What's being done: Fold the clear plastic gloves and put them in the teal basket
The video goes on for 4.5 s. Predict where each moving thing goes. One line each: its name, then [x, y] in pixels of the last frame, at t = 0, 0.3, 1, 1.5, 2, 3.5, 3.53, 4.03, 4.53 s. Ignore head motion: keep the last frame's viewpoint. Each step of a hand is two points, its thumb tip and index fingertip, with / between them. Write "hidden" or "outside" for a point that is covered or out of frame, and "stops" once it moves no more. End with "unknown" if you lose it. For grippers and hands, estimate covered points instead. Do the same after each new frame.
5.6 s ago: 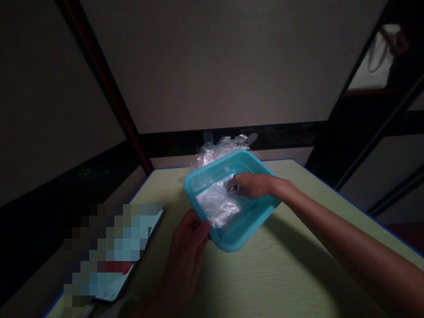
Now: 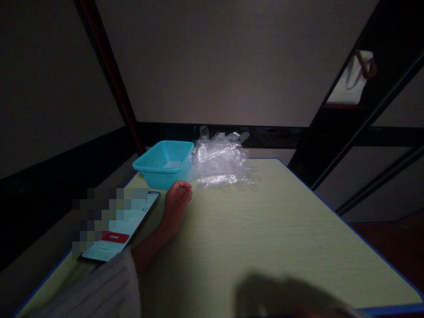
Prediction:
left hand: [192, 189]/[190, 190] [195, 193]/[196, 193] [216, 191]/[215, 179] [212, 188]/[213, 174] [210, 184]/[213, 164] [221, 200]/[223, 186] [222, 201]/[224, 187] [216, 193]/[218, 185] [216, 187]/[215, 183]
right hand: outside [221, 202]/[221, 206] [219, 191]/[221, 180] [221, 189]/[222, 174] [220, 191]/[217, 178] [225, 183]/[222, 176] [225, 183]/[222, 175] [224, 191]/[218, 188] [224, 186]/[221, 184]

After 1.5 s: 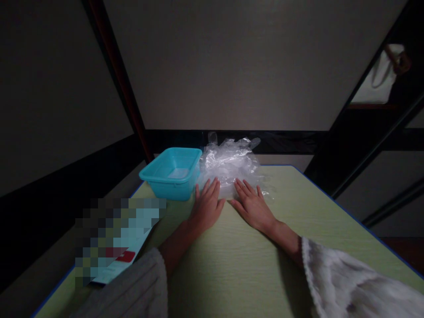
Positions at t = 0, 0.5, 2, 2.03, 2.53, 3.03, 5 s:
clear plastic glove: hidden hidden hidden hidden [235, 189] [232, 185] [233, 252]
left hand: [220, 199]/[221, 183] [218, 195]/[223, 174] [230, 212]/[232, 196] [232, 214]/[234, 198] [225, 204]/[227, 194] [225, 197]/[223, 192] [204, 220]/[212, 224]
right hand: [231, 200]/[232, 183] [230, 203]/[226, 188] [235, 194]/[231, 185] [235, 193]/[232, 184] [235, 203]/[228, 199] [233, 196]/[230, 194] [248, 275]/[227, 272]

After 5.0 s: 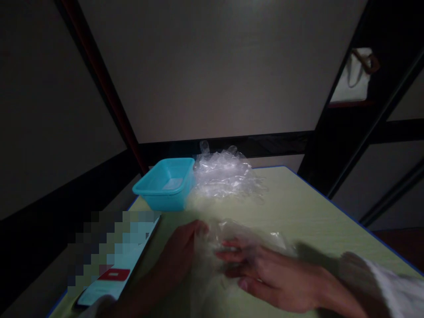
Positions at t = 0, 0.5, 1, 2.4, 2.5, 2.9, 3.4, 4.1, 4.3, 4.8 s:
clear plastic glove: [229, 261] [228, 260] [235, 269] [236, 263] [237, 260] [238, 260] [228, 255] stops
left hand: [199, 230]/[208, 233] [207, 247]/[206, 217] [204, 246]/[204, 215] [218, 261]/[223, 230] [218, 262]/[223, 230] [219, 261]/[223, 229] [216, 255]/[218, 226] stops
right hand: [242, 284]/[222, 282] [242, 256]/[220, 230] [241, 253]/[225, 229] [230, 258]/[225, 221] [233, 253]/[228, 217] [245, 232]/[239, 207] [240, 300]/[238, 295] [227, 292]/[215, 292] [228, 288]/[218, 289] [236, 296]/[227, 276]

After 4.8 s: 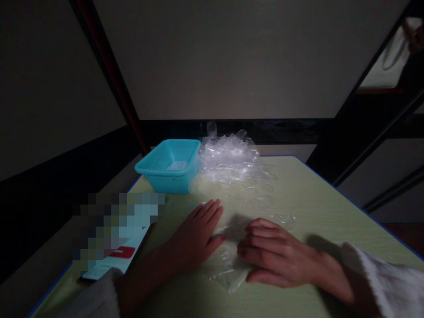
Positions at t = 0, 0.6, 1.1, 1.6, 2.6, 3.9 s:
clear plastic glove: [235, 238] [234, 234] [232, 232] [234, 233] [239, 236] [240, 248]
left hand: [222, 238]/[224, 211] [223, 237]/[224, 211] [221, 235]/[224, 211] [220, 246]/[221, 251] [229, 240]/[218, 257] [239, 279]/[239, 229]
right hand: [250, 281]/[237, 260] [239, 268]/[237, 272] [234, 250]/[233, 256] [236, 238]/[234, 248] [263, 250]/[246, 246] [241, 266]/[234, 212]

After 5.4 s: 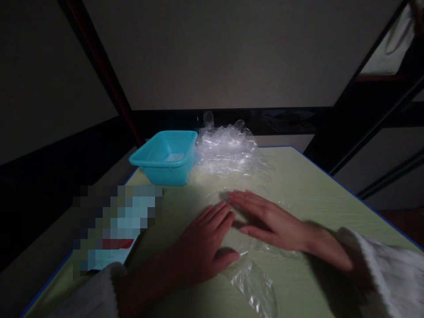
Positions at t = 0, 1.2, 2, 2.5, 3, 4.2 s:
clear plastic glove: [240, 238] [236, 232] [234, 235] [235, 235] [238, 227] [233, 248]
left hand: [236, 256]/[236, 217] [220, 237]/[225, 208] [223, 234]/[230, 226] [233, 260]/[232, 242] [223, 237]/[227, 236] [220, 211]/[213, 221]
right hand: [241, 232]/[227, 196] [248, 250]/[232, 201] [266, 289]/[268, 291] [261, 283]/[260, 288] [248, 227]/[253, 234] [265, 234]/[252, 220]

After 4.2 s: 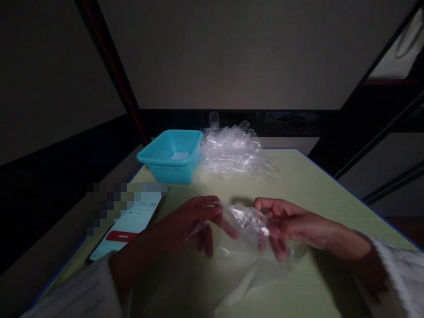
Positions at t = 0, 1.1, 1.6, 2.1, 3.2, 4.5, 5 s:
clear plastic glove: [238, 246] [239, 231] [241, 230] [241, 225] [237, 224] stops
left hand: [226, 209]/[219, 219] [215, 214]/[223, 205] [227, 240]/[235, 213] [223, 233]/[230, 206] stops
right hand: [271, 233]/[257, 219] [262, 196]/[262, 177] [276, 268]/[263, 248] [280, 235]/[266, 231] [253, 253]/[246, 258] [274, 283]/[258, 267] [285, 273]/[269, 277]

